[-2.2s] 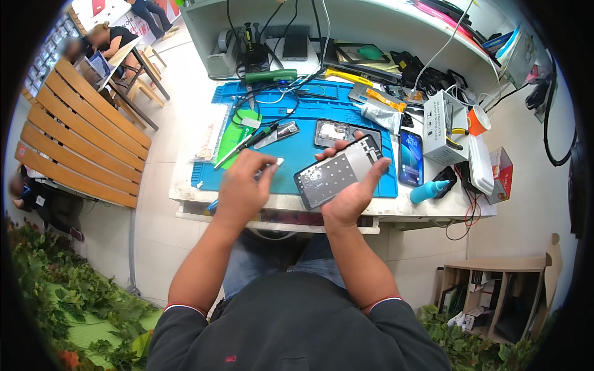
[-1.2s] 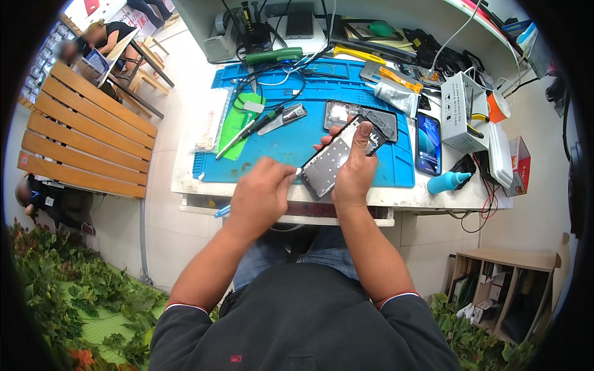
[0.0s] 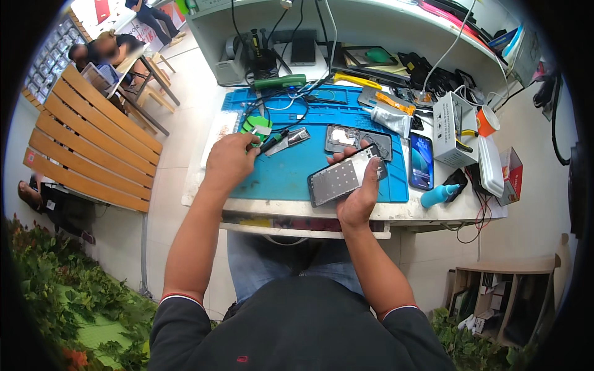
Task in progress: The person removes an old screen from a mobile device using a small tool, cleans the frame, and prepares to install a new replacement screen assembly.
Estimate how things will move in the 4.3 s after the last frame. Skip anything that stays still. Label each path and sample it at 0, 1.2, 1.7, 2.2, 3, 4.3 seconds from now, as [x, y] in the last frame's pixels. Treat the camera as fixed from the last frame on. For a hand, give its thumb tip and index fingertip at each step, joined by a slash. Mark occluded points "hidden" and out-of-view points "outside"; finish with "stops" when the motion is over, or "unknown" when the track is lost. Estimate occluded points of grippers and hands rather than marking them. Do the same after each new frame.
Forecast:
blue and white toothbrush: [249, 139] [236, 157] stops
silver precision knife: hidden [278, 161] [278, 167] [277, 178] [278, 180] [286, 178]
left hand: [258, 152]/[257, 143] [298, 170]/[295, 172] [299, 176]/[296, 177] [300, 182]/[296, 180] [303, 183]/[298, 182] [302, 183]/[301, 178]
right hand: [377, 159]/[362, 142] [371, 151]/[356, 137] [368, 152]/[357, 137] [375, 146]/[352, 134] [373, 146]/[353, 133] [384, 146]/[351, 133]

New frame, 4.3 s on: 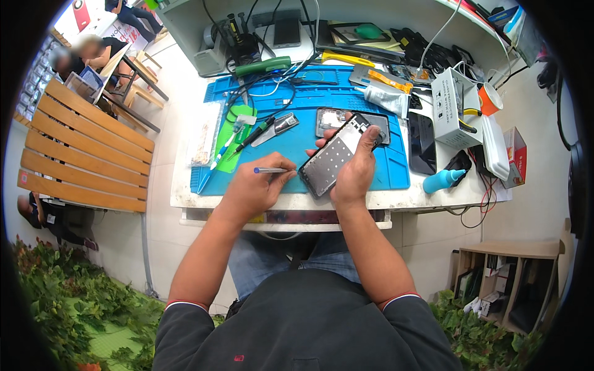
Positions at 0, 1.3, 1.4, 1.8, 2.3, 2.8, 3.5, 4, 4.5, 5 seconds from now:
silver precision knife: [275, 171] [274, 178] [272, 179] [271, 174] [274, 170] [289, 152] [264, 167] [271, 161] [290, 139] [298, 122]
left hand: [292, 174]/[291, 170] [290, 178]/[288, 173] [290, 180]/[288, 175] [289, 178]/[288, 172] [291, 171]/[294, 165] [294, 167]/[298, 162] [290, 175]/[287, 171] [291, 171]/[288, 166] [302, 158]/[297, 149] [310, 144]/[304, 136]
right hand: [379, 129]/[343, 117] [385, 133]/[340, 117] [384, 134]/[339, 119] [382, 132]/[338, 118] [385, 133]/[336, 117] [382, 129]/[335, 117] [379, 128]/[331, 123] stops

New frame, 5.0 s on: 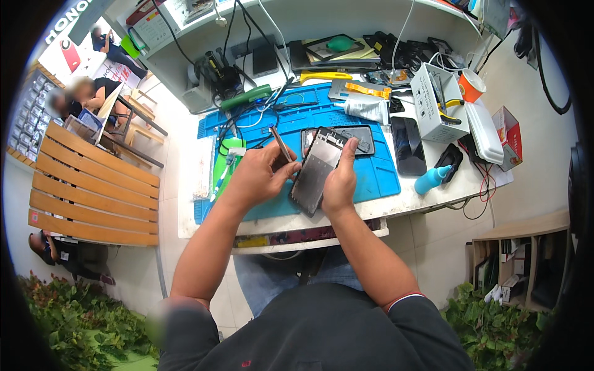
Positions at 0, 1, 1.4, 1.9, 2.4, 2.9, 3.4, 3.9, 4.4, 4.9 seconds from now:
silver precision knife: [283, 147] [291, 108] [280, 135] [267, 162] [257, 191] [255, 202] [256, 204] [255, 204] [255, 203] [255, 199]
left hand: [297, 166]/[291, 160] [311, 125]/[303, 120] [307, 136]/[297, 137] [297, 160]/[289, 160] [285, 189]/[280, 188] [280, 198]/[275, 198] stops

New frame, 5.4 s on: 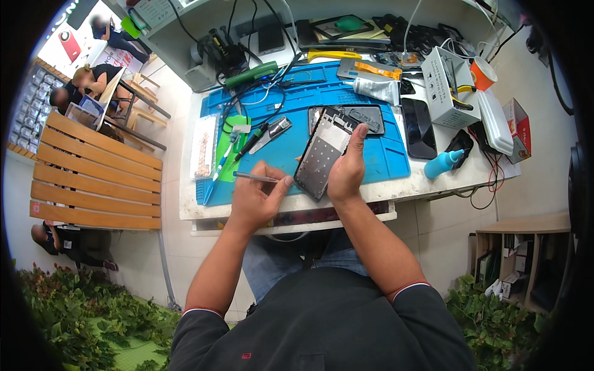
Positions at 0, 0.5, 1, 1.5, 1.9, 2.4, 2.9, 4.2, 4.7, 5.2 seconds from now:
silver precision knife: [261, 178] [261, 177] [261, 178] [262, 168] [249, 141] [275, 111] [276, 115] [266, 125] stops
left hand: [289, 179]/[282, 180] [290, 180]/[280, 182] [290, 178]/[281, 181] [287, 175]/[279, 175] [283, 140]/[280, 139] [306, 113]/[302, 109] [306, 115]/[304, 110] [301, 121]/[297, 124] [295, 115]/[292, 115] [299, 116]/[296, 115]
right hand: [369, 127]/[317, 127] [368, 127]/[317, 127] [367, 126]/[320, 124] [367, 124]/[317, 127] [362, 122]/[316, 123] [355, 120]/[311, 121] stops

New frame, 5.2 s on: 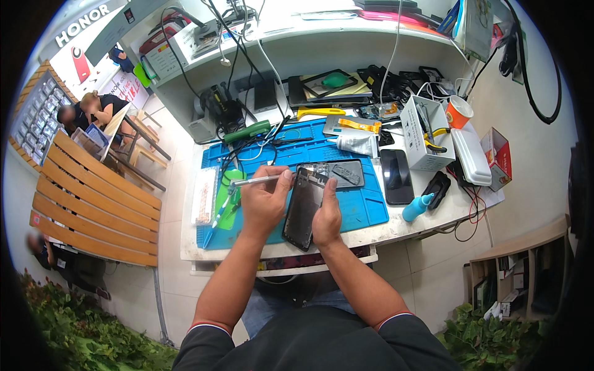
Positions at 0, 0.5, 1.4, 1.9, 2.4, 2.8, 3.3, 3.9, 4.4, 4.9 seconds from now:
black and silver phone frame: [305, 208] [305, 208] [305, 208] [305, 209] [304, 209] [304, 210] [304, 210] [310, 206] [285, 240] [295, 243]
silver precision knife: [261, 180] [263, 181] [263, 194] [265, 184] [263, 188] [264, 187] [266, 202] [259, 234] [262, 200] [247, 204]
left hand: [288, 173]/[286, 172] [290, 174]/[287, 174] [286, 188]/[283, 188] [290, 179]/[287, 178] [289, 180]/[285, 177] [290, 177]/[285, 174] [289, 190]/[286, 188] [282, 217]/[281, 206] [287, 211]/[289, 206] [246, 182]/[259, 175]
right hand: [337, 178]/[300, 175] [339, 178]/[302, 174] [337, 178]/[300, 179] [333, 179]/[298, 177] [334, 180]/[297, 178] [333, 181]/[297, 177] [334, 182]/[299, 181] [346, 182]/[319, 166] [337, 227]/[293, 242] [318, 241]/[286, 244]

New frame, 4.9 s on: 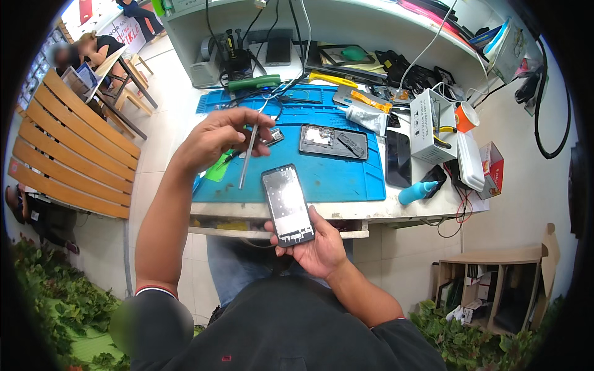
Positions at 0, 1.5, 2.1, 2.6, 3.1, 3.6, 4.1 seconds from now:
silver precision knife: [249, 154] [286, 172] [287, 173] [287, 179] [287, 183] [288, 191] hidden
left hand: [252, 130]/[268, 125] [284, 174]/[287, 170] [285, 176]/[288, 173] [286, 182]/[290, 178] [288, 186]/[290, 182] [289, 194]/[292, 190] [291, 205]/[294, 200]

